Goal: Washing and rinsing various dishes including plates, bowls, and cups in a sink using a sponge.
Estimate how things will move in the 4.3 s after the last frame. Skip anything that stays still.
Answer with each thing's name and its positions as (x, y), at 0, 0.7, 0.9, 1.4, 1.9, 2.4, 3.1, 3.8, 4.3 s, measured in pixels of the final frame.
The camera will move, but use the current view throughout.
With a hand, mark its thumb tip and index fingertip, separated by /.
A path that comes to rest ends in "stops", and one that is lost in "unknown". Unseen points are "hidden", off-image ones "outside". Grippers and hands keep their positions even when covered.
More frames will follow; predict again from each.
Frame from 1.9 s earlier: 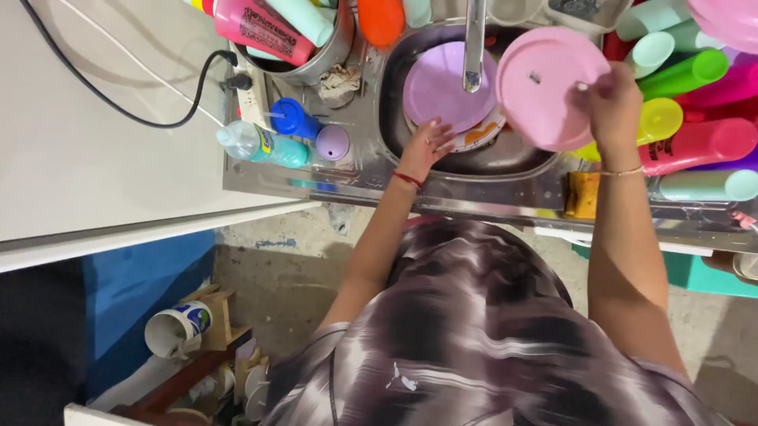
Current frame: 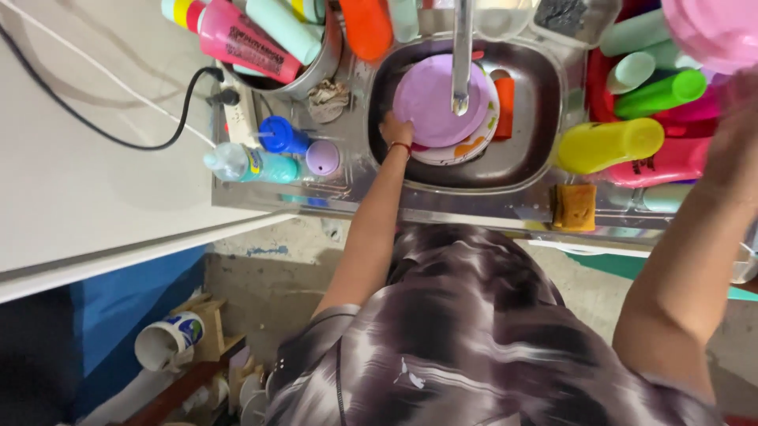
lilac plastic plate: (441, 101) (451, 104) (456, 113) (441, 111) (431, 107) (453, 103) (459, 119) (425, 122) (448, 128)
yellow and green sponge: (574, 207) (487, 153) (428, 114) (425, 139) (480, 161) (538, 185) (550, 203) stops
left hand: (413, 113)/(395, 106) (410, 101)/(408, 96) (413, 104)/(415, 100) (396, 109)/(397, 105) (391, 103)/(390, 96) (421, 129)/(416, 119) (428, 140)/(416, 128) (398, 127)/(381, 104) (396, 104)/(417, 103)

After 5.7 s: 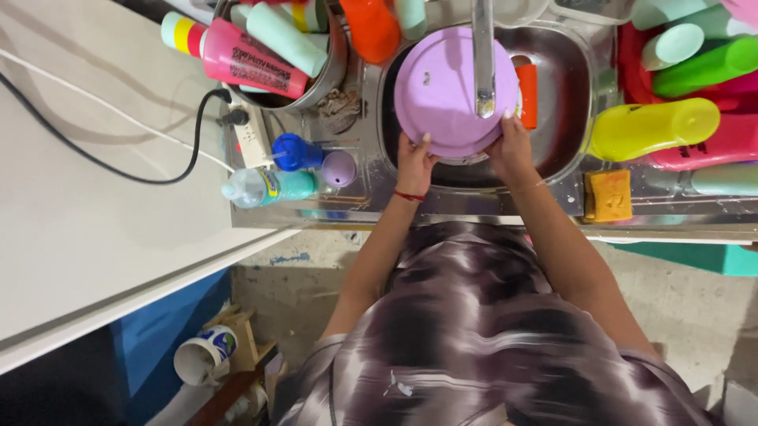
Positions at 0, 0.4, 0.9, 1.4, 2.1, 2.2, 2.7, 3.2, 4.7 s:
lilac plastic plate: (456, 92) (513, 105) hidden hidden hidden hidden hidden hidden hidden
yellow and green sponge: (608, 195) (608, 195) (608, 195) (608, 195) (603, 188) (578, 180) (526, 61) (456, 134) (512, 149)
dark teal plate: (441, 91) (441, 91) (441, 91) (461, 91) (474, 92) (473, 97) (448, 106) (451, 88) (477, 97)
left hand: (429, 133)/(418, 123) (443, 143)/(446, 142) (426, 134)/(424, 118) (436, 116)/(422, 117) (449, 105)/(439, 91) (447, 105)/(435, 86) (456, 106)/(452, 95) (423, 93)/(426, 90) (452, 126)/(438, 94)
right hand: (504, 112)/(500, 109) (537, 116)/(542, 110) unknown

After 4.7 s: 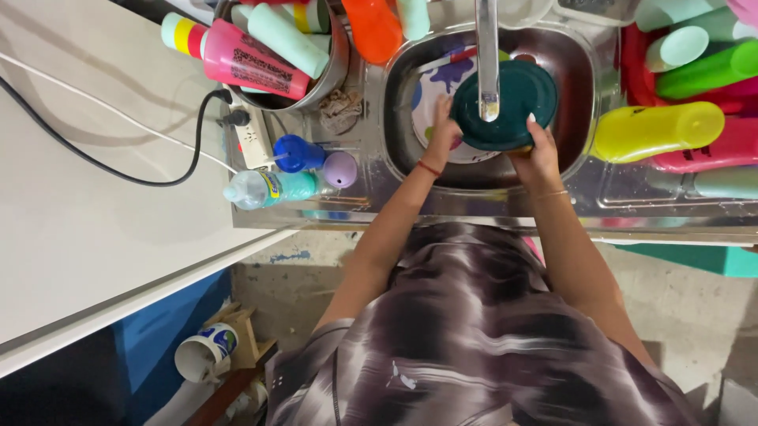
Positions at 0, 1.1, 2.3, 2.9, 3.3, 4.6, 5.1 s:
yellow and green sponge: (521, 151) (512, 104) (515, 105) (483, 140) hidden (587, 199) (587, 199)
dark teal plate: (505, 105) (484, 105) (479, 133) (460, 114) (487, 128) (581, 98) hidden
left hand: (459, 127)/(446, 94) (461, 89)/(469, 102) (454, 102)/(459, 108) (428, 98)/(438, 101) (449, 101)/(458, 113) (436, 137)/(434, 129) (433, 137)/(418, 128)
right hand: (530, 109)/(528, 106) (510, 105)/(513, 92) (510, 109)/(516, 99) (478, 143)/(478, 136) (467, 103)/(469, 101) (619, 101)/(607, 89) unknown

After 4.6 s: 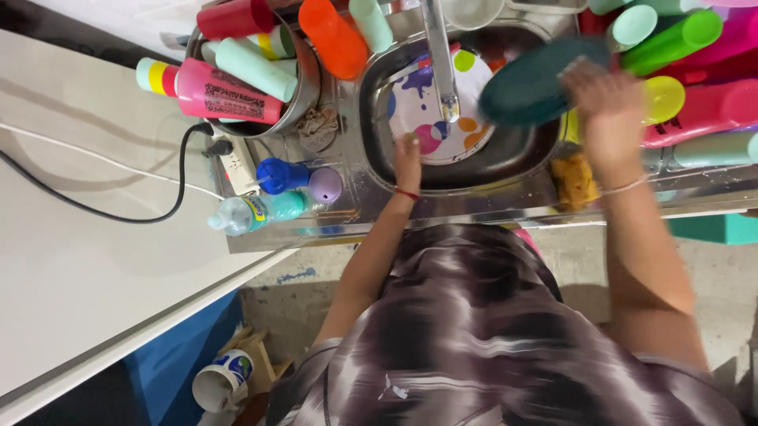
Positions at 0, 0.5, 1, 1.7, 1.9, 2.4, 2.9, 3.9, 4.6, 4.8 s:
yellow and green sponge: (573, 181) (573, 181) (573, 181) (530, 160) (490, 138) (466, 152) (472, 171) (482, 170) (496, 149) (489, 151)
turquoise dish soap bottle: (257, 211) (257, 211) (257, 211) (256, 213) (292, 219) (351, 166) (391, 140) (326, 237) (270, 220) (270, 220)
left hand: (416, 139)/(414, 131) (415, 139)/(399, 132) (394, 142)/(389, 130) (278, 199)/(235, 227) (298, 209)/(266, 219) (405, 157)/(424, 152) (436, 152)/(456, 131) (361, 227)/(321, 226) (321, 212)/(305, 220) (402, 148)/(393, 134)

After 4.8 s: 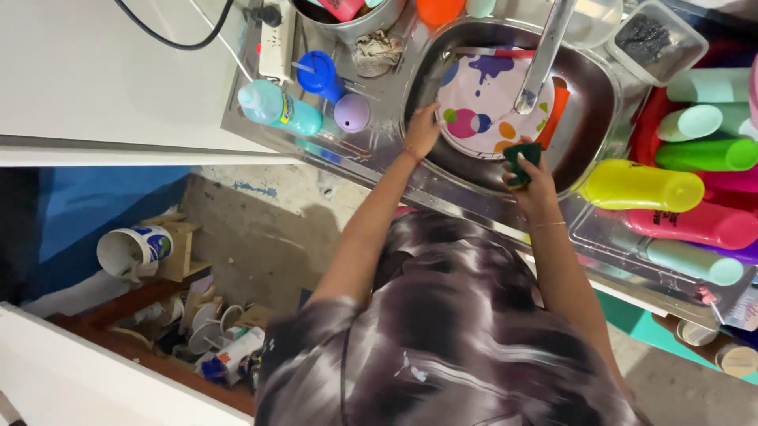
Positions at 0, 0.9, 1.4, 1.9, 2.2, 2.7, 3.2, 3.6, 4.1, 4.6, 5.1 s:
yellow and green sponge: (521, 162) (554, 175) (482, 85) (482, 117) (548, 41) (506, 146) (490, 129) (515, 137) (552, 149) (594, 223) (607, 237)
white plate with colorful spots: (494, 103) (514, 90) (516, 104) (510, 90) (534, 119) (518, 85) (533, 98) (551, 131) (533, 105) (544, 94) (566, 137)
left hand: (438, 119)/(437, 101) (475, 83)/(462, 72) (459, 93)/(459, 85) (458, 90)/(458, 75) (475, 104)/(477, 93) (460, 77)/(465, 67) (479, 84)/(480, 74) (501, 100)/(506, 99) (460, 93)/(455, 87) (490, 121)/(481, 103) (493, 158)/(491, 139)
right hand: (520, 149)/(525, 141) (570, 155)/(556, 166) (481, 100)/(477, 89) (481, 126)/(480, 113) (536, 58)/(535, 52) (497, 158)/(501, 141) (487, 140)/(491, 121) (554, 82)/(563, 78) (543, 157)/(545, 151) (575, 236)/(592, 231) (575, 164)/(599, 157)

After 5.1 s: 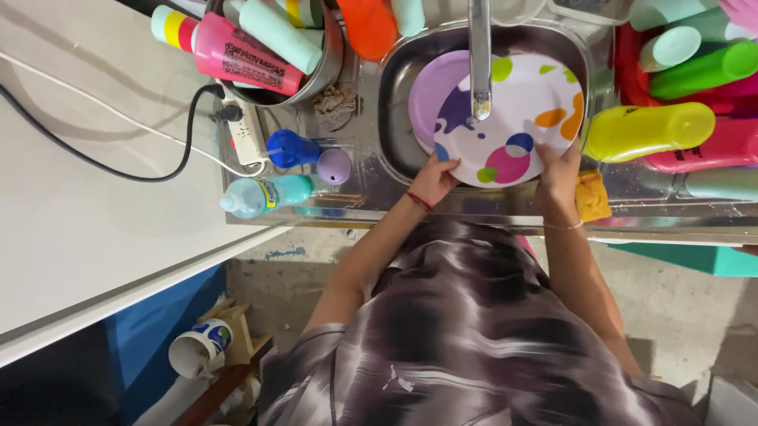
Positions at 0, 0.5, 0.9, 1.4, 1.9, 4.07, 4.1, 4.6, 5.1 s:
white plate with colorful spots: (508, 121) (466, 100) (475, 126) (478, 104) (504, 107) (526, 125) (532, 129) hidden hidden
left hand: (462, 157)/(454, 139) (426, 113)/(412, 92) (426, 132)/(410, 114) (432, 104)/(430, 76) (486, 173)/(498, 142) (443, 141)/(452, 145) (440, 144)/(449, 147) (416, 151)/(427, 156) (421, 158)/(430, 159)
right hand: (535, 137)/(557, 120) (486, 123)/(494, 112) (505, 134)/(518, 120) (497, 130)/(511, 119) (541, 118)/(554, 90) (525, 142)/(521, 137) (530, 143)/(526, 139) unknown

